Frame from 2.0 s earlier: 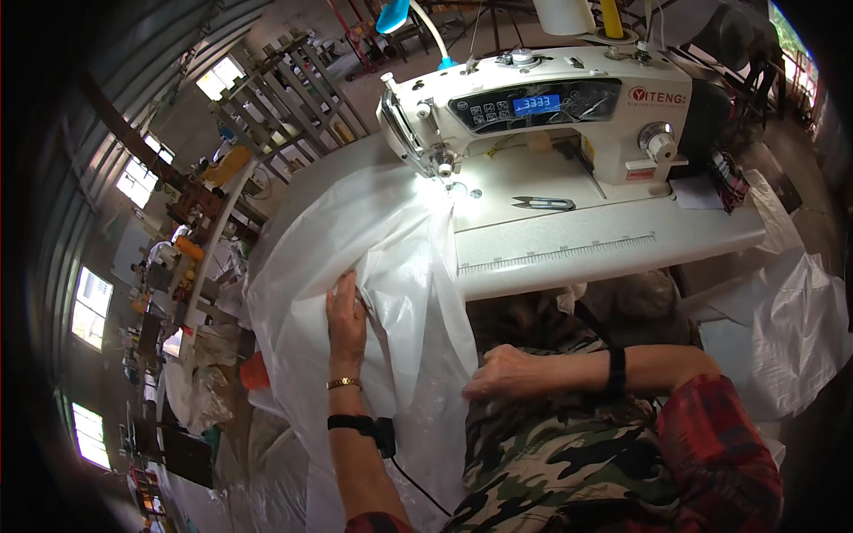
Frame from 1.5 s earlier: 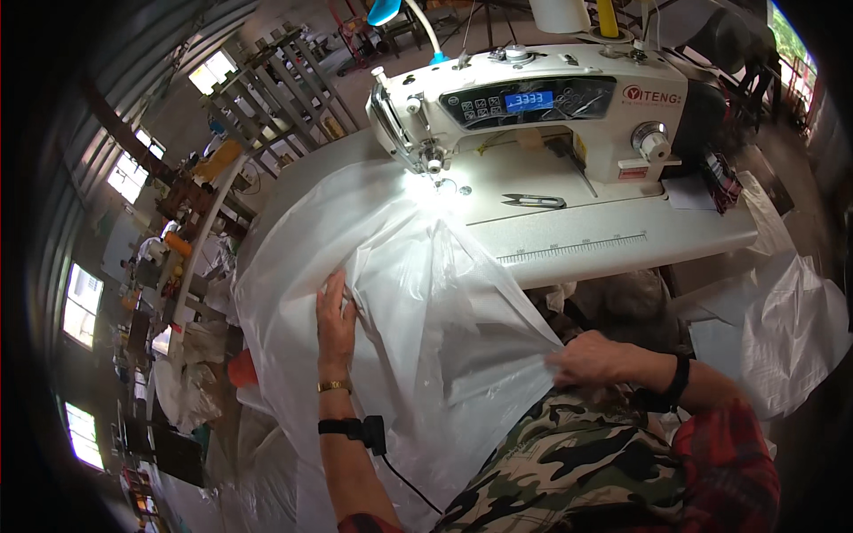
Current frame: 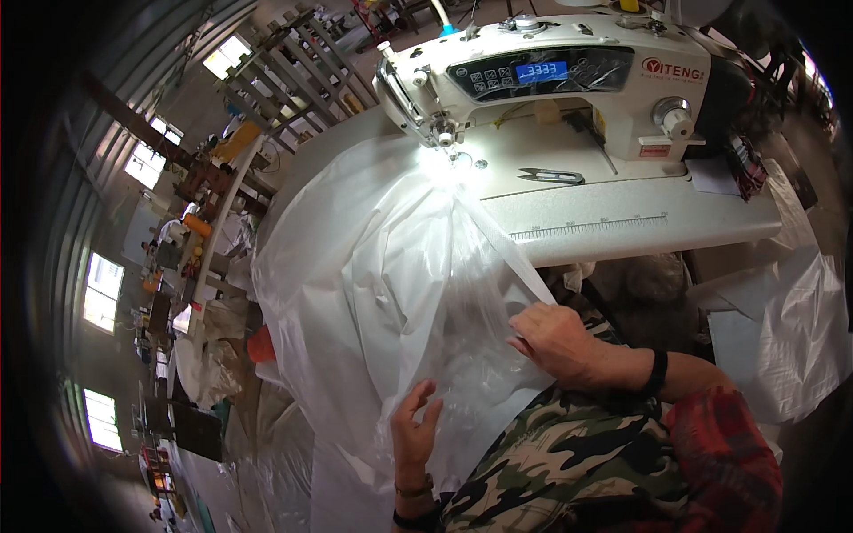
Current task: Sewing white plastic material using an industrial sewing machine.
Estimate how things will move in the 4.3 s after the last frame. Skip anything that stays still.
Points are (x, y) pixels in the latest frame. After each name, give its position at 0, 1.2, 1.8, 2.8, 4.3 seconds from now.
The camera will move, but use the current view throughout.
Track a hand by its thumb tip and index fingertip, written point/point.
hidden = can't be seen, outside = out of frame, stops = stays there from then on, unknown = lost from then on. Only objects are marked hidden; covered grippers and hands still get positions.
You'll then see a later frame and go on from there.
white plastic bag with clear liner: (386, 286) (382, 297) (378, 315) (374, 307) (392, 317)
left hand: (437, 398)/(427, 379) (374, 359)/(383, 359) (432, 362)/(435, 363) (374, 346)/(382, 352) (458, 364)/(450, 343)
right hand: (512, 350)/(527, 335) (470, 384)/(460, 372) (499, 354)/(488, 327) (423, 406)/(402, 386) (487, 370)/(483, 366)

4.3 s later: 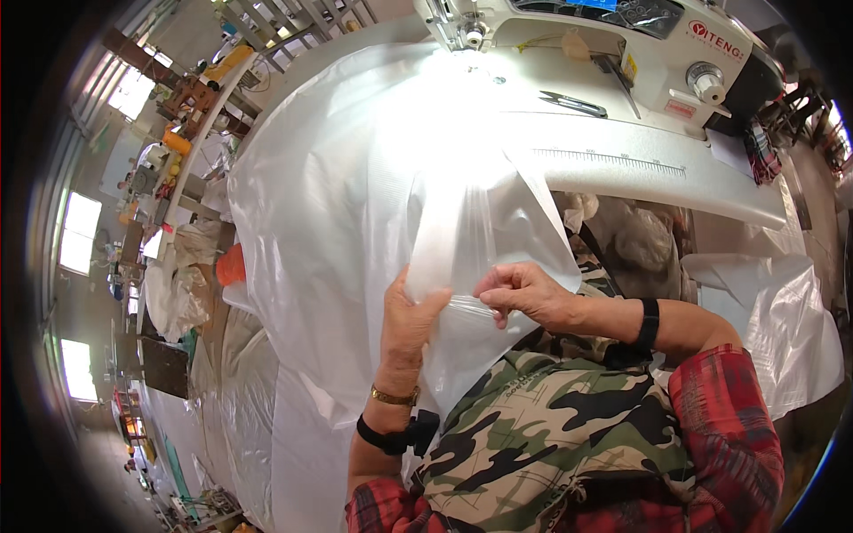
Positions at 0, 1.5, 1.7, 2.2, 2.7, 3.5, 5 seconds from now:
white plastic bag with clear liner: (380, 227) (376, 227) (377, 230) (361, 233) (325, 243) (304, 201) (343, 226)
left hand: (449, 287)/(442, 263) (466, 267)/(467, 272) (470, 266)/(469, 279) (485, 274)/(485, 271) (491, 270)/(489, 276) (439, 261)/(438, 254) (464, 277)/(444, 260)
right hand: (479, 297)/(474, 293) (509, 294)/(512, 272) (565, 256)/(574, 242) (503, 304)/(515, 298) (499, 330)/(505, 324) (410, 308)/(406, 300) (467, 248)/(459, 235)

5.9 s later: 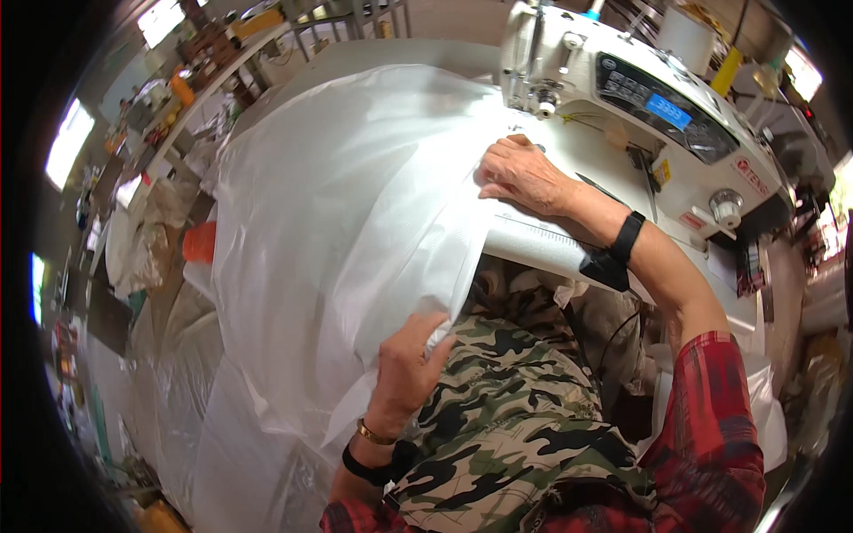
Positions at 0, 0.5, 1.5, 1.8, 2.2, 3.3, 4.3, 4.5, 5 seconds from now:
white plastic bag with clear liner: (346, 240) (363, 214) (353, 190) (358, 217) (354, 231) (361, 243) (390, 264) (387, 268) (376, 265)
left hand: (440, 334)/(445, 317) (462, 316)/(459, 320) (504, 184)/(501, 171) (508, 366)/(520, 338) (382, 369)/(384, 347) (366, 356)/(364, 363) (286, 318)/(281, 311) (402, 341)/(408, 324) (447, 366)/(436, 343)
right hand: (483, 201)/(491, 181) (491, 191)/(507, 170) (507, 177)/(503, 159) (516, 175)/(511, 155) (463, 322)/(460, 307) (472, 388)/(464, 381) (551, 368)/(555, 361) (490, 346)/(494, 330) (469, 344)/(467, 339)

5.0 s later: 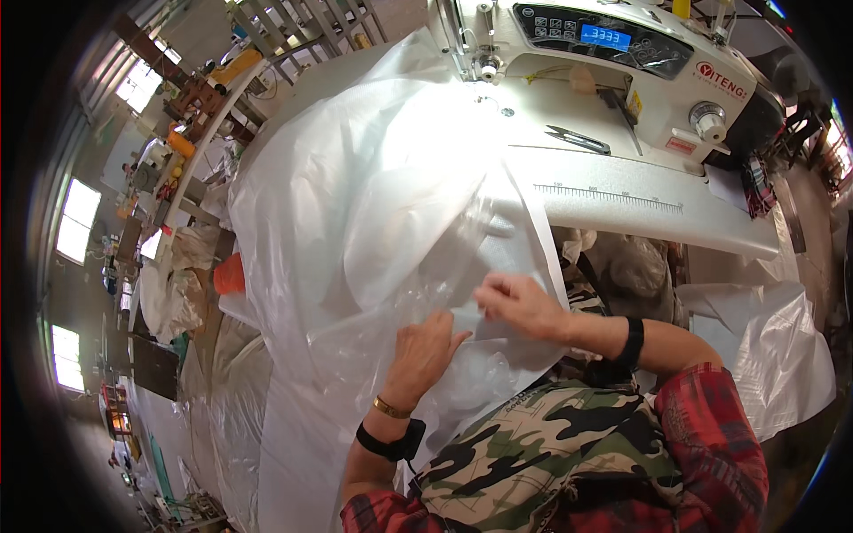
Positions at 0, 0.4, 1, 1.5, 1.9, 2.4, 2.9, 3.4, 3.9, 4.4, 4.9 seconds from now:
white plastic bag with clear liner: (380, 253) (377, 255) (380, 273) (375, 279) (377, 264) (361, 273) (349, 284) (363, 260) (359, 253) (369, 243) (384, 241)
left hand: (464, 337)/(451, 317) (404, 360)/(396, 345) (215, 425)/(214, 422) (311, 387)/(312, 374) (437, 310)/(418, 281) (447, 329)/(442, 307) (467, 286)/(467, 257) (402, 327)/(385, 301) (460, 375)/(462, 350) (451, 333)/(425, 289) (470, 319)/(463, 312)
right hand: (477, 310)/(477, 306) (444, 285)/(445, 290) (488, 360)/(495, 373) (491, 345)/(486, 348) (498, 334)/(489, 336) (430, 199)/(450, 169) (381, 247)/(390, 232) (432, 113)/(422, 132) (371, 179)/(373, 163) (460, 321)/(438, 294) (530, 307)/(542, 270)

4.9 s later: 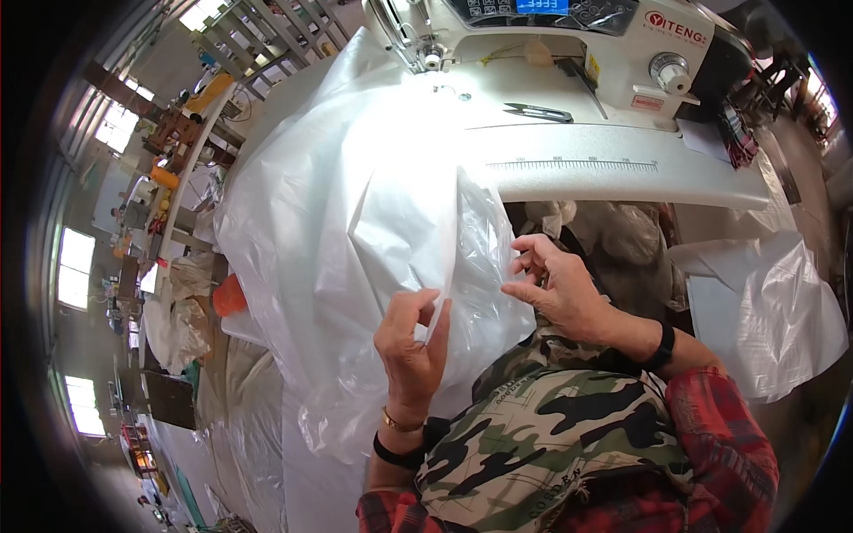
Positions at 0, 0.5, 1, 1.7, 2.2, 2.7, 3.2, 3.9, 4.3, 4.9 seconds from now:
white plastic bag with clear liner: (353, 240) (357, 245) (351, 260) (352, 260) (356, 254) (360, 253) (357, 247) (343, 258) (333, 258) (334, 238)
left hand: (447, 306)/(437, 299) (438, 305)/(428, 310) (459, 319)/(448, 305) (455, 326)/(443, 312) (453, 319)/(456, 314) (444, 315)/(450, 321) (404, 306)/(410, 311) (440, 317)/(441, 322) (443, 320)/(454, 324) (380, 321)/(385, 318)
right hand: (508, 287)/(518, 248) (501, 323)/(498, 322) (476, 354)/(468, 326) (486, 410)/(483, 400) (478, 418)/(468, 407) (475, 413)/(464, 405) (452, 358)/(427, 345) (485, 388)/(492, 378) (460, 402)/(454, 393) (451, 275)/(458, 229)

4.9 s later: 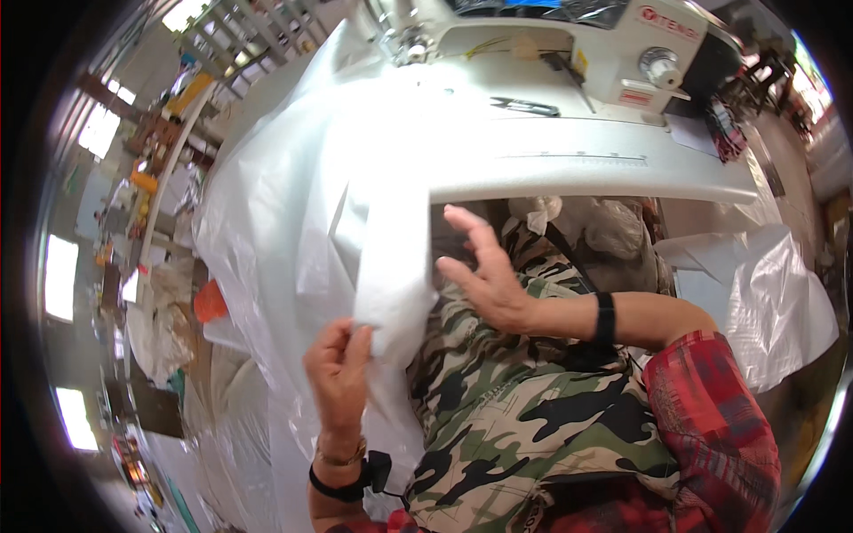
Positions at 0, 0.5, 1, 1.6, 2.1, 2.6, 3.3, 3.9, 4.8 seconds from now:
white plastic bag with clear liner: (313, 240) (282, 214) (318, 262) (320, 288) (317, 296) (309, 298) (308, 282) (312, 210) (302, 191)
left hand: (364, 326)/(369, 323) (343, 324)/(359, 317) (418, 338)/(417, 337) (433, 345)/(436, 344) (427, 349)/(406, 307) (415, 337)/(406, 306) (406, 340)/(405, 318) (443, 329)/(432, 341) (408, 236)/(403, 241)
right hand: (436, 275)/(442, 228) (297, 319)/(286, 304) (443, 290)/(441, 278) (452, 321)/(437, 322) (441, 326)/(431, 319) (425, 284)/(422, 265) (424, 186)/(421, 155) (421, 162)/(433, 133) (400, 153)/(413, 118)

